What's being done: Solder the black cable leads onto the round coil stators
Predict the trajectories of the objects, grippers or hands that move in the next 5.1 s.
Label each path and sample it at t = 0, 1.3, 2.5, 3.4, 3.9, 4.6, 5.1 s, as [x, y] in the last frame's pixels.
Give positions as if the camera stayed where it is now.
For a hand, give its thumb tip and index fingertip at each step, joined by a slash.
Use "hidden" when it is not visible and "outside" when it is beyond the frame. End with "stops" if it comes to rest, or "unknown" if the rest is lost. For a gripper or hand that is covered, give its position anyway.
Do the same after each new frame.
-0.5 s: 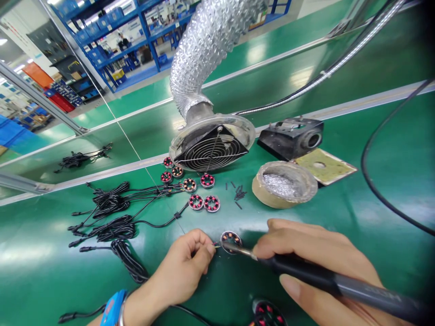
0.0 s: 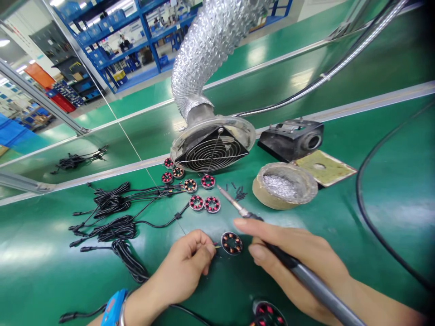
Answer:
soldering iron: [289, 263] [260, 271] [308, 291] [307, 293] [303, 298] [314, 282] [322, 271]
left hand: [217, 241]/[210, 257] [222, 242]/[210, 260] [216, 240]/[209, 253] [219, 241]/[209, 255] [218, 242]/[208, 255] [219, 243]/[210, 256] [209, 239]/[205, 248]
right hand: [254, 245]/[236, 230] [237, 249]/[218, 251] [275, 269]/[257, 269] [280, 276]/[260, 281] [279, 276]/[259, 283] unknown

